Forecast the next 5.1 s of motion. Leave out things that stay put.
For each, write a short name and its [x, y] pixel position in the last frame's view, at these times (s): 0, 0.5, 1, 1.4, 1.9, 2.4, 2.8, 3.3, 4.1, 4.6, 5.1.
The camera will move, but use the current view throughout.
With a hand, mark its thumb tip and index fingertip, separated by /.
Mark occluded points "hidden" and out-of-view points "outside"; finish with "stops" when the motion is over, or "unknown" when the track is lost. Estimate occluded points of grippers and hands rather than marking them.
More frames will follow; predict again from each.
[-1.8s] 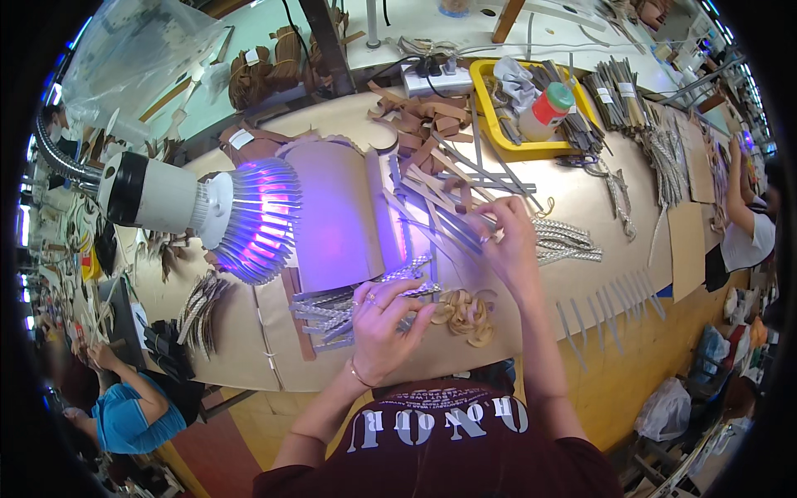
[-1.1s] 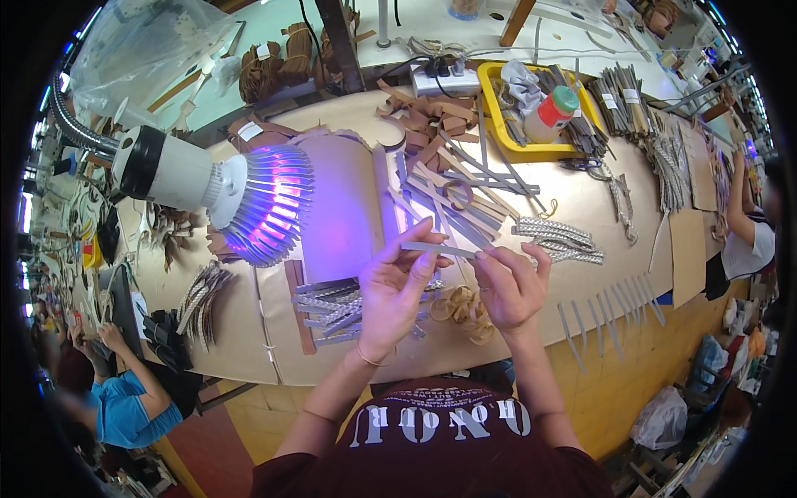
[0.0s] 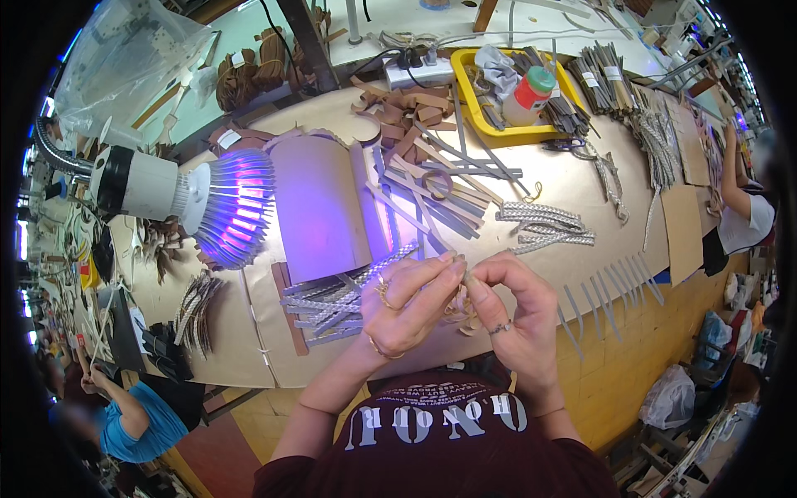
gray adhesive strip: [461, 274] [461, 273] [420, 227] [416, 309] [481, 331] [603, 314] [590, 313] [599, 306] [597, 315] stops
gray adhesive strip: hidden hidden hidden hidden hidden hidden hidden hidden [423, 211] [436, 248] [470, 300]
left hand: [450, 283]/[456, 262] [452, 282]/[454, 263] [312, 230]/[324, 212] [318, 243]/[332, 224] [429, 276]/[429, 249] [479, 309]/[490, 285] [464, 314]/[474, 295] [474, 324]/[483, 307] [447, 307]/[451, 285] [406, 247]/[409, 217] [461, 291]/[475, 262]
right hand: [470, 284]/[468, 281] [466, 285]/[471, 280] [609, 262]/[593, 259] [424, 316]/[432, 305] [442, 347]/[471, 325] [570, 297]/[569, 306] [575, 302]/[579, 319] [590, 291]/[599, 300] [440, 232]/[447, 228] [456, 267]/[467, 256] [474, 311]/[469, 303]

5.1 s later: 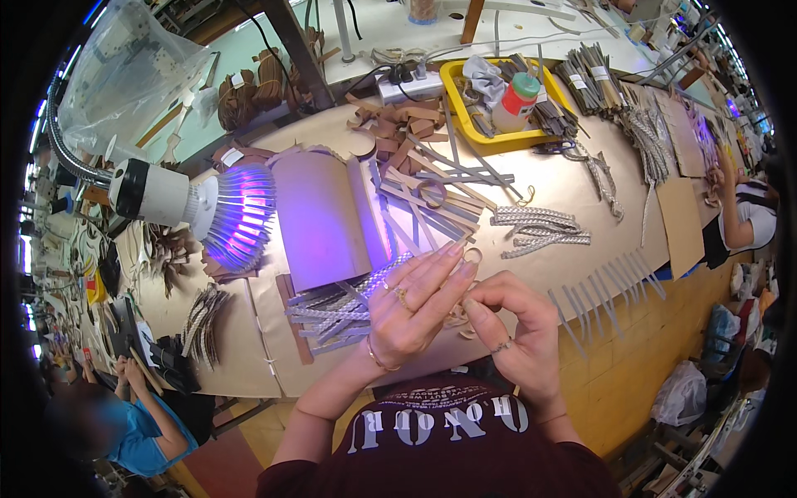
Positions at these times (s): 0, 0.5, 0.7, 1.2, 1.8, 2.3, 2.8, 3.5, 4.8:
gray adhesive strip: [463, 299] [466, 297] [460, 300] [455, 298] [450, 279] [445, 280] [454, 278] [444, 271] [583, 318]
left hand: [455, 292]/[466, 263] [453, 289]/[463, 261] [450, 288]/[459, 260] [443, 284]/[458, 257] [444, 283]/[465, 247] [437, 284]/[462, 247] [441, 284]/[450, 245] [427, 273]/[438, 259] [438, 293]/[440, 294]
right hand: [467, 309]/[462, 302] [468, 307]/[464, 302] [463, 307]/[462, 299] [465, 304]/[464, 296] [461, 291]/[457, 284] [455, 289]/[456, 282] [452, 289]/[453, 281] [451, 297]/[453, 286] [528, 311]/[536, 300]

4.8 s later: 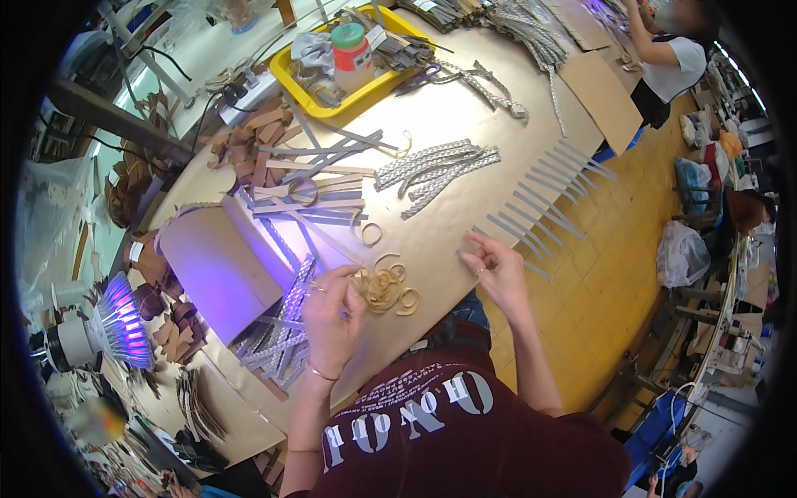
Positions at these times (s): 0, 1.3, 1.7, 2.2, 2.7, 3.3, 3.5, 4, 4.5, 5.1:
gray adhesive strip: [507, 254] [431, 284] stops
gray adhesive strip: hidden hidden hidden hidden hidden [340, 182] [334, 218] [343, 247] [375, 272] [367, 254]
coiled brown strip: [303, 190] [303, 190] [304, 190] [333, 268] [342, 257] stops
left hand: [353, 287]/[355, 286] [360, 311]/[362, 304] [356, 311]/[359, 304] [342, 311]/[340, 305] [378, 299]/[371, 281] [360, 294]/[350, 278] [323, 255]/[311, 234] [336, 255]/[315, 233] [368, 275]/[358, 246] [359, 276]/[357, 238]
right hand: [464, 257]/[469, 241] [319, 213]/[328, 199] [324, 198]/[318, 171] [358, 279]/[352, 271] [347, 180]/[353, 167] [344, 179]/[348, 178] [345, 183]/[349, 178] [408, 244]/[411, 233] [379, 281]/[377, 275] [371, 271]/[369, 258]

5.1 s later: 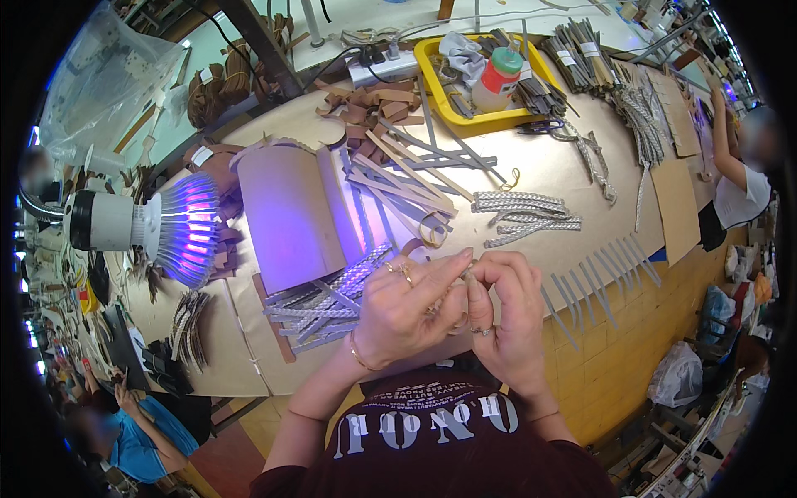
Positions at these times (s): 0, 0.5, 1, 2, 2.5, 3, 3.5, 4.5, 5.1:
gray adhesive strip: [468, 269] [385, 254] [375, 318] [422, 335] [500, 376] [516, 341] [517, 322] [524, 332] [524, 332]
coiled brown strip: [416, 253] [416, 253] [416, 253] [416, 253] [416, 253] [416, 253] [416, 253] [411, 284] hidden
bunch of curled tan backing paper: [446, 302] [446, 302] [446, 302] [446, 302] [433, 295] [422, 294] [422, 297] [414, 299] [433, 251]
left hand: [448, 284]/[469, 251] [284, 252]/[303, 240] [295, 313]/[315, 296] [350, 386]/[370, 368] [498, 315]/[506, 289] [450, 336]/[460, 312] [491, 329]/[513, 308] [380, 320]/[377, 299] [393, 291]/[398, 279]
right hand: [465, 285]/[469, 273] [642, 275]/[624, 263] [449, 319]/[458, 310] [413, 294]/[428, 286] [510, 332]/[505, 340] [511, 316]/[518, 332] [515, 328]/[520, 320] [408, 328]/[408, 292] [432, 258]/[442, 235]

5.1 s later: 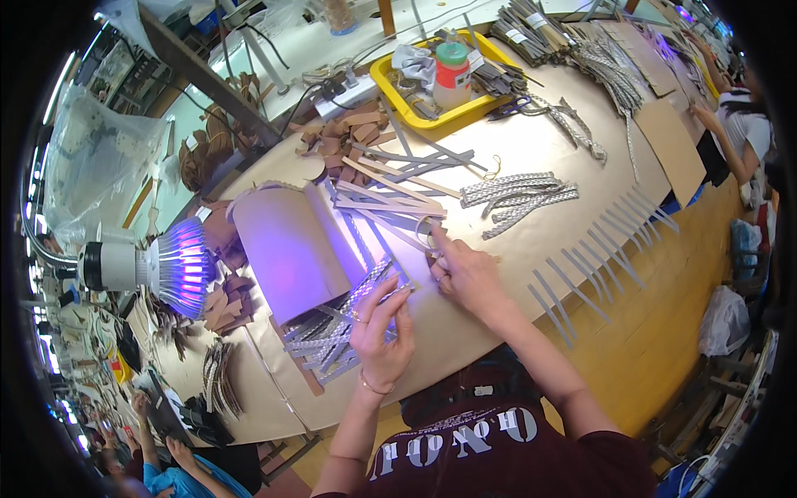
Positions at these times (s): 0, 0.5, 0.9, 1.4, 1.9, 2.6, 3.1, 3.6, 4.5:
silver braided strip: hidden hidden hidden hidden hidden [530, 214] [530, 211] [493, 264] [493, 267]
bunch of curled tan backing paper: [438, 259] [460, 267] [639, 335] hidden hidden hidden hidden hidden hidden
left hand: [400, 303]/[401, 290] [408, 295]/[410, 276] [431, 284]/[411, 246] [479, 303]/[435, 268] [485, 311]/[464, 278] [465, 351]/[449, 309] [503, 351]/[504, 324] [496, 345]/[482, 305] [470, 301]/[471, 280]
right hand: [437, 265]/[441, 240] [456, 256]/[460, 252] [649, 314]/[647, 318] [577, 242]/[571, 241] [615, 253]/[612, 253] [590, 240]/[592, 221] [507, 228]/[508, 215] [489, 288]/[473, 279] [540, 311]/[553, 305]

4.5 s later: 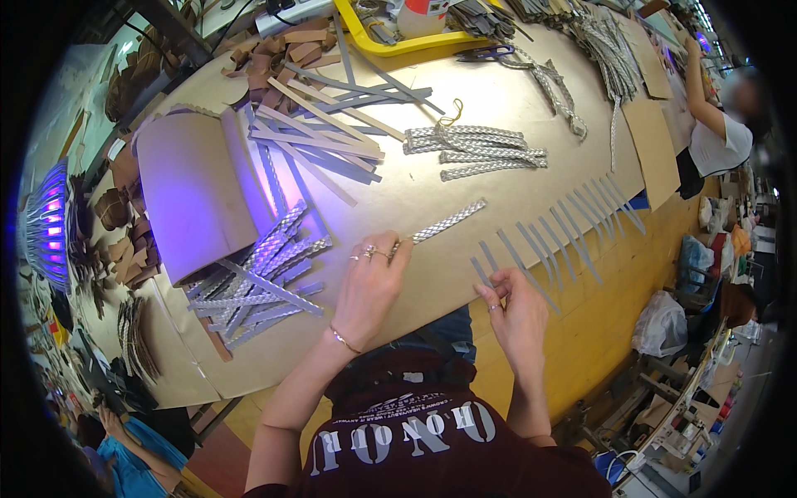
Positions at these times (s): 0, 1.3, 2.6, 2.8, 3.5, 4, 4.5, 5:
gray adhesive strip: [489, 285] [412, 297] [378, 261] [380, 260] [413, 253] [413, 251] [421, 246] [418, 246]
silver braided strip: [433, 229] [417, 249] [413, 238] [415, 237] [417, 240] [418, 240] [422, 239] [415, 244]
left hand: [400, 265]/[405, 242] [404, 301]/[405, 295] [381, 306]/[363, 274] [384, 307]/[364, 274] [380, 307]/[361, 271] [397, 314]/[373, 268] [425, 307]/[388, 260] [423, 300]/[387, 259]
right hand: [481, 287]/[497, 283] [425, 290]/[439, 268] [384, 259]/[392, 258] [383, 259]/[391, 258] [407, 252]/[423, 250] [405, 249]/[420, 248] [425, 242]/[441, 242] [423, 239]/[438, 240]

